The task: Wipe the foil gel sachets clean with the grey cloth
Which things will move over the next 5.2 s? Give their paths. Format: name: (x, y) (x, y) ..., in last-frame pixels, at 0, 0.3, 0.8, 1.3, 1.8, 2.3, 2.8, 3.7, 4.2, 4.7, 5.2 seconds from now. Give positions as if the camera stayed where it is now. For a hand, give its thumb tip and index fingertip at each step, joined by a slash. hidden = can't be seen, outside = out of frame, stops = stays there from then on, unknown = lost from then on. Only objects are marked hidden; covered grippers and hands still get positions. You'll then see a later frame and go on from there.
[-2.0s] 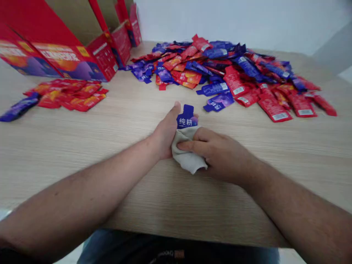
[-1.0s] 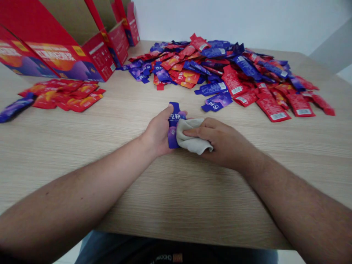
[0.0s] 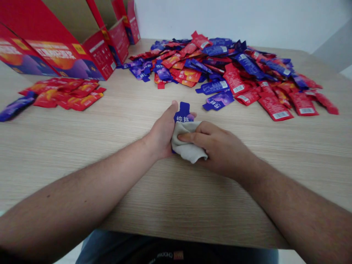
purple foil gel sachet: (183, 122) (183, 123) (182, 139) (183, 141) (179, 149) (183, 141) (178, 149) (181, 145) (178, 149) (182, 142) (177, 150)
grey cloth: (188, 142) (187, 147) (195, 131) (198, 126) (193, 135) (198, 126) (194, 136) (195, 131) (192, 138) (197, 127) (191, 139)
left hand: (175, 100)/(197, 113) (176, 101)/(197, 113) (182, 105)/(203, 113) (184, 105)/(203, 117) (183, 105)/(203, 118) (184, 104)/(204, 121) (184, 105)/(204, 120) (182, 114)/(199, 122) (183, 113)/(200, 123) (182, 113)/(197, 120) (182, 113)/(201, 124)
right hand: (191, 153)/(178, 136) (190, 153)/(178, 137) (197, 140)/(186, 124) (198, 140)/(188, 122) (196, 144)/(185, 126) (196, 140)/(188, 122) (194, 146)/(183, 130) (195, 145)/(184, 127) (194, 148)/(182, 132) (198, 142)/(187, 124) (194, 149)/(181, 132)

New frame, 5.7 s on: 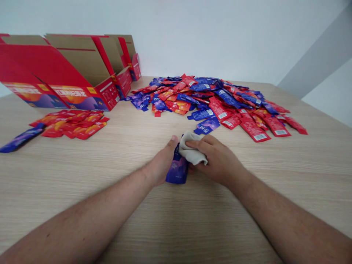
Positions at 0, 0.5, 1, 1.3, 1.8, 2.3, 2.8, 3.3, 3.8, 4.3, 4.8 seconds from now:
purple foil gel sachet: (178, 164) (174, 174) (178, 169) (177, 173) (179, 169) (176, 175) (179, 168) (175, 175) (179, 165) (179, 167) (180, 161)
grey cloth: (192, 149) (187, 160) (191, 154) (190, 158) (192, 154) (189, 161) (193, 152) (187, 160) (194, 146) (193, 148) (203, 139)
left hand: (176, 137)/(195, 146) (178, 137)/(194, 145) (178, 138)/(193, 143) (180, 138)/(194, 146) (179, 138)/(193, 146) (182, 138)/(195, 148) (180, 138)/(194, 146) (176, 136)/(192, 144) (177, 134)/(197, 151) (176, 133)/(194, 155) (175, 134)/(194, 151)
right hand: (194, 162)/(183, 146) (190, 169)/(178, 152) (193, 165)/(182, 149) (195, 168)/(181, 152) (195, 166)/(182, 151) (195, 169)/(180, 154) (195, 165)/(183, 150) (193, 167)/(180, 150) (195, 160)/(185, 143) (196, 157)/(186, 140) (200, 149)/(193, 134)

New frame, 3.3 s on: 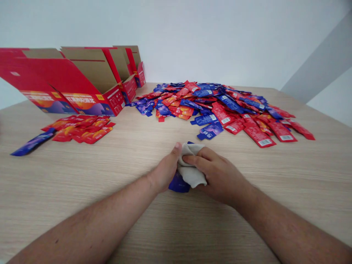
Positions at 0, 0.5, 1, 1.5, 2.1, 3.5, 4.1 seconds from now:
purple foil gel sachet: (179, 180) (183, 170) (183, 172) (184, 166) (178, 170) (188, 170) (184, 168)
grey cloth: (191, 165) (198, 151) (197, 153) (207, 144) (190, 163) (199, 159) (195, 163)
left hand: (180, 141)/(196, 148) (181, 139)/(201, 156) (180, 138)/(198, 160) (179, 139)/(198, 156) (176, 139)/(192, 146) (189, 147)/(203, 152) (184, 143)/(196, 149)
right hand: (197, 172)/(184, 155) (199, 165)/(189, 147) (200, 162)/(190, 145) (204, 154)/(197, 139) (193, 175)/(181, 159) (195, 163)/(187, 150) (197, 171)/(185, 155)

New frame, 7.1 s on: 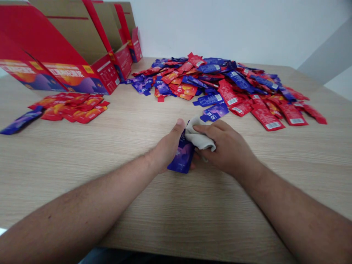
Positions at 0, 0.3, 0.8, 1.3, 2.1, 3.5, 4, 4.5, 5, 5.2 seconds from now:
purple foil gel sachet: (183, 151) (183, 152) (179, 160) (182, 153) (183, 127) (180, 129) (178, 127) (179, 126) (180, 127) (184, 124)
grey cloth: (199, 136) (199, 135) (193, 147) (197, 139) (191, 148) (195, 144) (198, 136) (192, 150) (193, 143) (193, 143)
left hand: (182, 121)/(201, 137) (183, 120)/(202, 137) (182, 120)/(201, 134) (183, 119)/(198, 131) (183, 127)/(192, 129) (179, 122)/(188, 124) (176, 119)/(186, 119) (176, 118)/(187, 119) (180, 121)/(190, 122) (181, 122)/(195, 122)
right hand: (198, 150)/(189, 132) (197, 150)/(188, 133) (195, 154)/(186, 136) (195, 156)/(186, 138) (193, 160)/(182, 142) (196, 153)/(187, 137) (196, 152)/(186, 136) (193, 158)/(182, 143) stops

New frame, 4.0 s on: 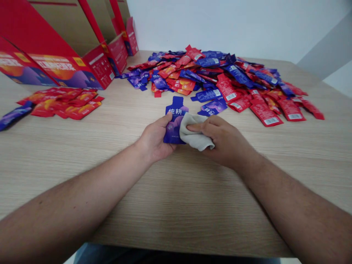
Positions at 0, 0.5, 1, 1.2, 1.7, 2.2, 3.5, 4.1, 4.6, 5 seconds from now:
purple foil gel sachet: (175, 122) (176, 122) (177, 122) (181, 120) (188, 121) (186, 124) (178, 125) (182, 134) (176, 126) (175, 123)
grey cloth: (196, 132) (189, 146) (190, 139) (191, 139) (187, 145) (188, 148) (190, 148) (202, 125) (196, 133) (196, 134)
left hand: (173, 115)/(183, 115) (173, 114)/(185, 114) (177, 117)/(188, 117) (178, 117)/(192, 118) (179, 114)/(202, 118) (176, 112)/(201, 118) (176, 116)/(188, 118) (179, 116)/(192, 123) (175, 115)/(184, 112) (175, 113)/(183, 113)
right hand: (194, 149)/(183, 132) (191, 154)/(180, 139) (190, 153)/(180, 136) (191, 152)/(180, 136) (191, 152)/(180, 135) (190, 160)/(177, 145) (194, 159)/(181, 147) (200, 138)/(191, 123) (196, 148)/(185, 133) (195, 150)/(186, 136)

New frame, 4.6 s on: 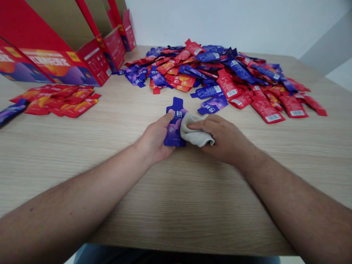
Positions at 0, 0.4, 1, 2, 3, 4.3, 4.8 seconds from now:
purple foil gel sachet: (175, 124) (174, 120) (185, 133) (177, 132) (181, 129) (181, 142) (178, 139)
grey cloth: (196, 131) (196, 131) (204, 122) (191, 154) (205, 126) (195, 141) (196, 139)
left hand: (174, 112)/(183, 109) (174, 111)/(183, 110) (181, 114)/(198, 124) (171, 109)/(192, 121) (184, 119)/(183, 115) (185, 118)/(193, 128) (172, 115)/(192, 123)
right hand: (195, 146)/(185, 131) (195, 148)/(185, 133) (201, 133)/(193, 119) (197, 165)/(181, 157) (204, 131)/(195, 119) (188, 141)/(183, 130) (191, 139)/(187, 128)

